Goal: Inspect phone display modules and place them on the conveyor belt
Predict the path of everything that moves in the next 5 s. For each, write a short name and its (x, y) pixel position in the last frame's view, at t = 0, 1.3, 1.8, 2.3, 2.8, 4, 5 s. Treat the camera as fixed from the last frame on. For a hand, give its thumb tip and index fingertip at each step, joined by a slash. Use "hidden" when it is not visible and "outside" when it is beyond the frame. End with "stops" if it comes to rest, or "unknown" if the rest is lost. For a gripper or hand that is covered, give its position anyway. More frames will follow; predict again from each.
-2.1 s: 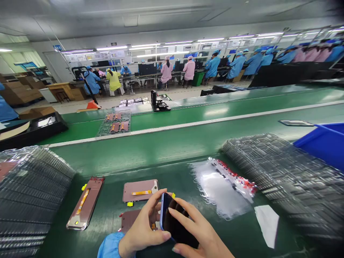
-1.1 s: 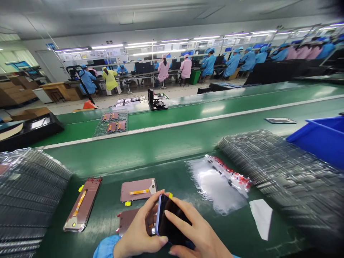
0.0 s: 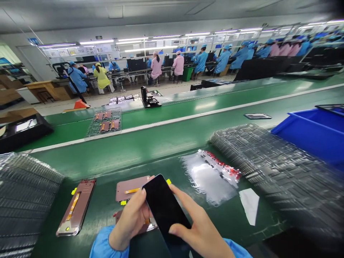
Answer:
black-screen phone with blue frame: (166, 214) (163, 187) (161, 187) (157, 189) (161, 185) (166, 178) (114, 155)
left hand: (146, 190)/(154, 180) (163, 211)/(156, 217) (162, 211)/(157, 218) (161, 214)/(156, 221) (159, 210)/(155, 217) (147, 163)/(148, 157) (84, 203)/(70, 207)
right hand: (172, 229)/(171, 186) (181, 199)/(170, 195) (181, 205)/(169, 195) (179, 217)/(169, 195) (183, 206)/(167, 199) (175, 181)/(167, 182) (178, 184)/(176, 184)

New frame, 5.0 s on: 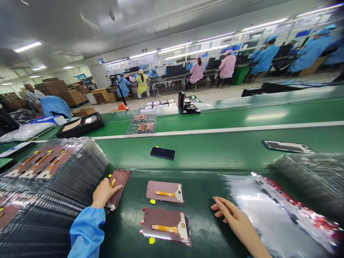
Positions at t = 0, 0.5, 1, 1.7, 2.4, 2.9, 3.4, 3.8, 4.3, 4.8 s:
copper-backed phone display module: (117, 188) (192, 224) (208, 228) (221, 242) (231, 230) (221, 205) (230, 211) (274, 206) (296, 193) (296, 196)
blue phone frame: (288, 147) (288, 147) (288, 147) (288, 147) (288, 147) (288, 147) (288, 147) (288, 147) (225, 139) (208, 135)
clear protective film: hidden hidden hidden hidden hidden outside (264, 203) hidden hidden hidden
left hand: (121, 185)/(111, 184) (191, 225)/(184, 198) (197, 211)/(200, 205) (206, 230)/(207, 220) (207, 208)/(203, 213) (200, 179)/(196, 181) (201, 180)/(202, 183) (229, 172)/(229, 182) (208, 142)/(203, 133) (195, 130)/(187, 127)
right hand: (216, 201)/(212, 201) (208, 206)/(199, 201) (217, 215)/(208, 207) (216, 211)/(209, 211) (201, 233)/(197, 233) (343, 237)/(321, 239) (278, 186)/(278, 183) (253, 183)/(214, 187) (265, 176)/(232, 172) (271, 176)/(237, 169)

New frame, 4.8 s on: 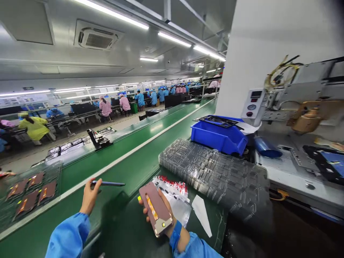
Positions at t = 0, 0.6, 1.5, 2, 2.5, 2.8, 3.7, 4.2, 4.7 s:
copper-backed phone display module: (156, 209) outside outside outside outside outside outside outside outside
blue phone frame: (109, 184) hidden hidden outside outside outside outside outside outside
left hand: (103, 180)/(98, 178) outside outside outside outside outside outside outside outside
right hand: (158, 188)/(143, 197) outside/(139, 238) outside outside outside outside outside outside outside

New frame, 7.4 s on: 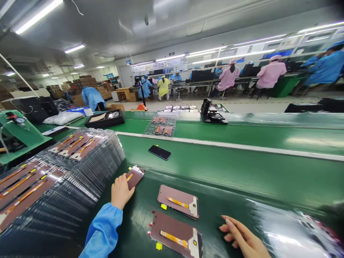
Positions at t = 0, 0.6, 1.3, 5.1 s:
copper-backed phone display module: (133, 179) (214, 237) (222, 250) hidden
left hand: (132, 186)/(127, 175) (218, 244)/(214, 221) (224, 238)/(226, 236) (177, 186)/(175, 175)
right hand: (230, 222)/(222, 220) (237, 225)/(227, 223) (237, 235)/(232, 239) unknown

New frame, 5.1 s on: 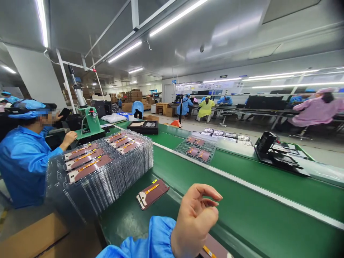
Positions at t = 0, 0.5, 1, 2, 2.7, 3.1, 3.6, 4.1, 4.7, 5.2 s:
left hand: (217, 212)/(217, 199) (232, 201)/(232, 194) (318, 226)/(311, 224) (307, 191)/(284, 177) outside/(241, 247) outside/(255, 257) outside outside outside outside

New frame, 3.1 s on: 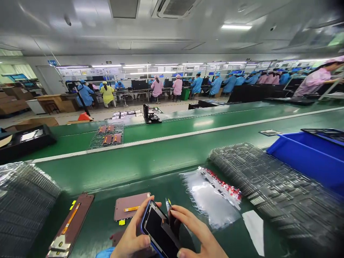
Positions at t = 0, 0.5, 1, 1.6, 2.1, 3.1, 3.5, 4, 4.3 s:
copper-backed phone display module: (174, 224) (172, 228) (171, 230) (173, 234) (174, 236) (166, 228) (158, 220) (169, 197) (169, 197)
blue phone frame: (160, 231) (162, 225) (165, 230) (168, 234) (169, 236) (166, 227) (158, 220) (169, 197) (169, 197)
left hand: (145, 240)/(153, 199) (159, 247)/(159, 200) (165, 256)/(162, 201) (167, 255)/(162, 203) outside/(162, 204) (148, 200)/(158, 199) (140, 191)/(150, 191) (169, 229)/(160, 244) (168, 227)/(160, 243)
right hand: (180, 256)/(174, 213) outside/(169, 214) outside/(168, 219) outside/(168, 221) outside/(169, 223) (182, 229)/(174, 203) (175, 232)/(168, 246) (185, 214)/(174, 216) (188, 215)/(173, 215)

